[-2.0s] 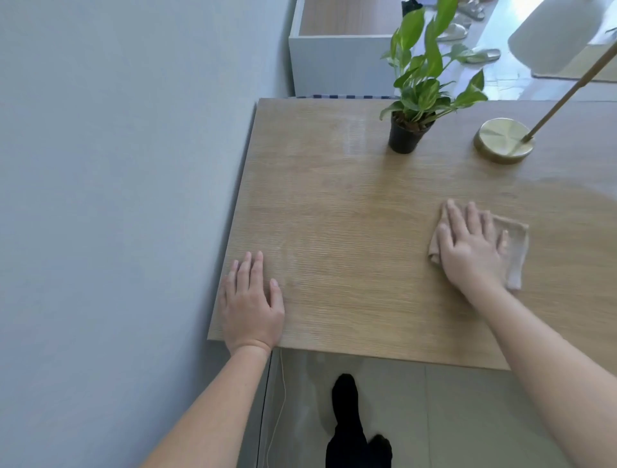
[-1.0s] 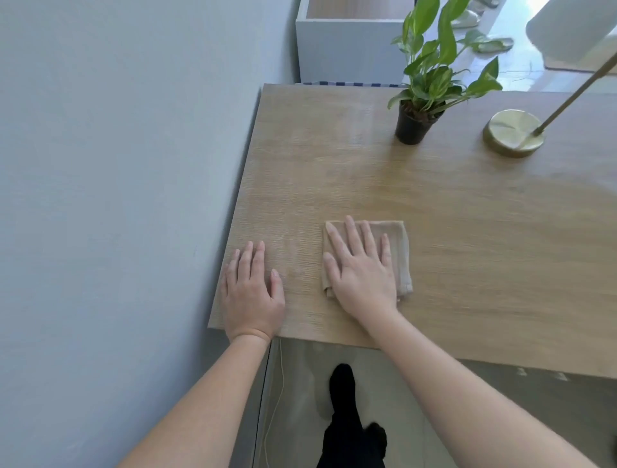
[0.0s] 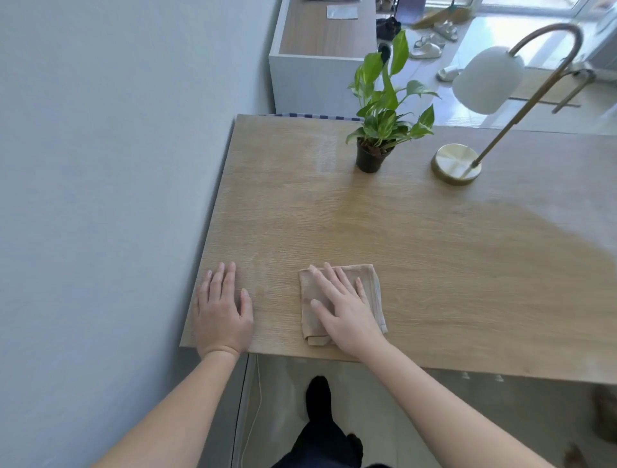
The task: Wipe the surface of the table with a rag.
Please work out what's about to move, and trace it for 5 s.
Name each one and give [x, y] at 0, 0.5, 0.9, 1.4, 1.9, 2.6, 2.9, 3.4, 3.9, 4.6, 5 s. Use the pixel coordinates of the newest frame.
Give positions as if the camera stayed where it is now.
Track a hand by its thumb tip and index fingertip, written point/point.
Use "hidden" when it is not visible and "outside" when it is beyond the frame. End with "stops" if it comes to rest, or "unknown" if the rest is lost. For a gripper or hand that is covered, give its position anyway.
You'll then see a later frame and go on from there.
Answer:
folded beige rag: [342, 303] [344, 304] [273, 267] [228, 278] [221, 284] [222, 301] [222, 302] [293, 333] [244, 332] [227, 272] [228, 250]
left hand: [242, 291]/[228, 267] [362, 299]/[348, 268] [292, 258]/[270, 236] [246, 274]/[230, 248] [240, 284]/[228, 254] [243, 299]/[237, 267] [238, 294]/[213, 268] [317, 339]/[301, 300] [266, 333]/[248, 296] [253, 267]/[233, 239] [253, 247]/[234, 221]
right hand: [315, 298]/[312, 266] [421, 294]/[421, 265] [415, 289]/[412, 261] [364, 249]/[365, 225] [362, 249]/[364, 224] [362, 249]/[363, 225] [362, 251]/[363, 226] [363, 250]/[364, 225] [363, 251]/[362, 225] [345, 231]/[343, 206] [337, 226]/[339, 202]

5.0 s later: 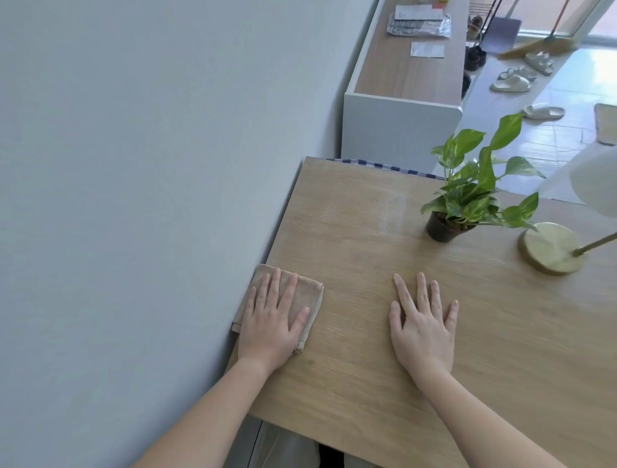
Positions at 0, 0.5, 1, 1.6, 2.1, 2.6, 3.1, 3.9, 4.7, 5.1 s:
folded beige rag: [279, 307] [314, 200] [321, 184] [306, 318] [310, 323] [325, 215] [330, 184] [276, 323] [270, 328] [301, 229]
left hand: [304, 309]/[289, 275] [333, 198]/[321, 176] [340, 181]/[329, 160] [331, 322]/[317, 287] [336, 325]/[321, 290] [347, 213]/[332, 190] [351, 181]/[337, 161] [301, 324]/[288, 289] [293, 322]/[270, 290] [320, 222]/[298, 200]
right hand: [398, 303]/[403, 274] [398, 304]/[402, 276] [398, 303]/[402, 275] [401, 301]/[405, 274] [415, 303]/[424, 275] [428, 296]/[437, 269] stops

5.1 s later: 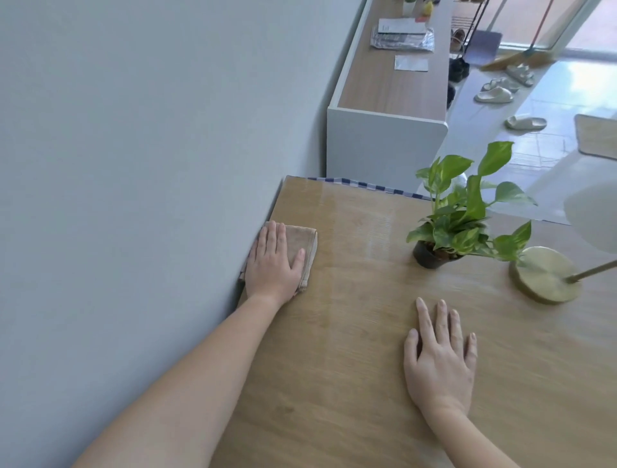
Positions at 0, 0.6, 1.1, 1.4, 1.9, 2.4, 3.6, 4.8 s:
folded beige rag: [280, 258] [304, 200] [326, 267] [320, 321] [287, 442] [295, 345] [334, 226] [348, 354]
left hand: [299, 250]/[276, 225] [325, 195]/[310, 176] [352, 269]/[351, 241] [349, 328]/[348, 294] [319, 453]/[322, 407] [324, 348]/[322, 312] [359, 226]/[354, 202] [381, 353]/[375, 317]
right hand: [417, 332]/[426, 302] [416, 333]/[426, 302] [415, 330]/[425, 300] [416, 332]/[426, 302] [419, 338]/[427, 306] [419, 336]/[427, 304] [417, 332]/[426, 301] [463, 344]/[482, 317]

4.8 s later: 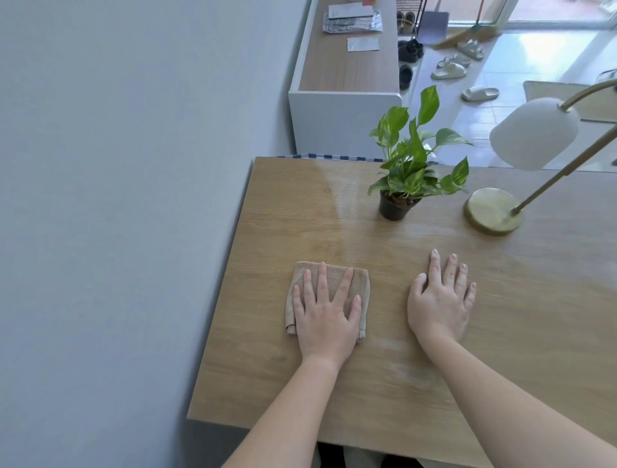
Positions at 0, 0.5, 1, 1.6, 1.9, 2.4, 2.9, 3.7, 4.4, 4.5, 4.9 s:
folded beige rag: [328, 300] [333, 211] [332, 166] [341, 227] [340, 236] [336, 171] [335, 194] [335, 181] [287, 174] [274, 178] [263, 206]
left hand: [356, 294]/[348, 264] [358, 205]/[348, 183] [356, 156]/[347, 144] [367, 224]/[359, 201] [366, 232]/[359, 208] [359, 163]/[352, 149] [361, 193]/[362, 174] [358, 177]/[361, 163] [308, 167]/[308, 152] [295, 172]/[295, 156] [284, 203]/[283, 183]

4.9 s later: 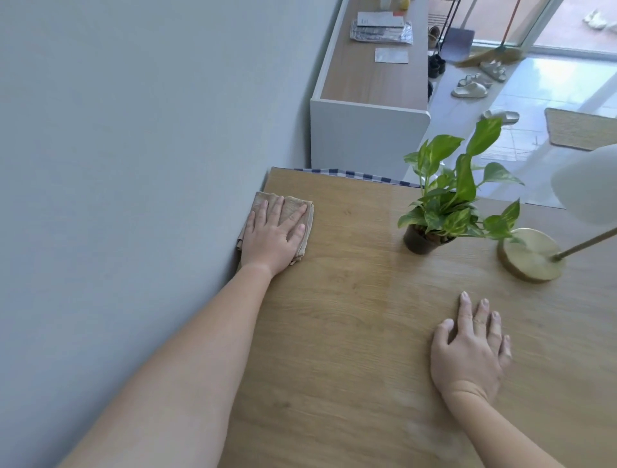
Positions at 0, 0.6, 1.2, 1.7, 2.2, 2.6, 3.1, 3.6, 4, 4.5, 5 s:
folded beige rag: [276, 226] [296, 264] [363, 284] [423, 320] [460, 337] [421, 372] [437, 458] [438, 410] [421, 389] outside [281, 454]
left hand: [300, 225]/[300, 202] [324, 259]/[318, 233] [395, 283]/[391, 254] [459, 324]/[453, 291] [500, 344]/[492, 309] [459, 374]/[451, 337] [478, 451]/[463, 406] [479, 408]/[463, 366] [462, 388]/[445, 348] [387, 465]/[376, 417] [318, 445]/[304, 398]
right hand: [452, 324]/[470, 297] [454, 326]/[469, 299] [458, 327]/[470, 299] [516, 362]/[522, 329] [550, 388]/[566, 357] [557, 394]/[568, 359] [559, 396]/[568, 361] [557, 395]/[566, 359] [559, 398]/[566, 361] [549, 412]/[556, 373] [521, 429]/[527, 388]

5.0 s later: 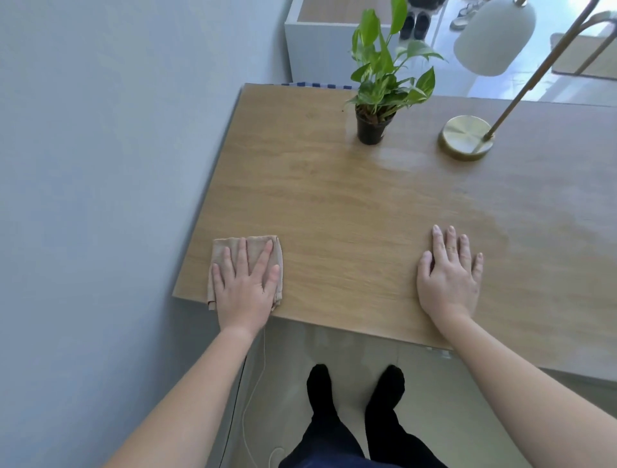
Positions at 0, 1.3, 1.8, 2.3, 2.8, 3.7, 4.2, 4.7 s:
folded beige rag: [246, 272] [231, 289] [209, 250] [266, 242] [324, 298] [335, 303] [507, 327] [416, 317]
left hand: [273, 265]/[265, 240] [257, 289]/[254, 261] [235, 246]/[235, 221] [292, 236]/[284, 210] [354, 299]/[349, 267] [266, 267]/[256, 243] [281, 259]/[276, 233] [282, 254]/[277, 231]
right hand: [430, 254]/[441, 229] [429, 257]/[438, 233] [430, 256]/[438, 231] [430, 255]/[438, 230] [432, 256]/[440, 230] [303, 296]/[310, 266] [477, 313]/[484, 287] [384, 310]/[387, 278]

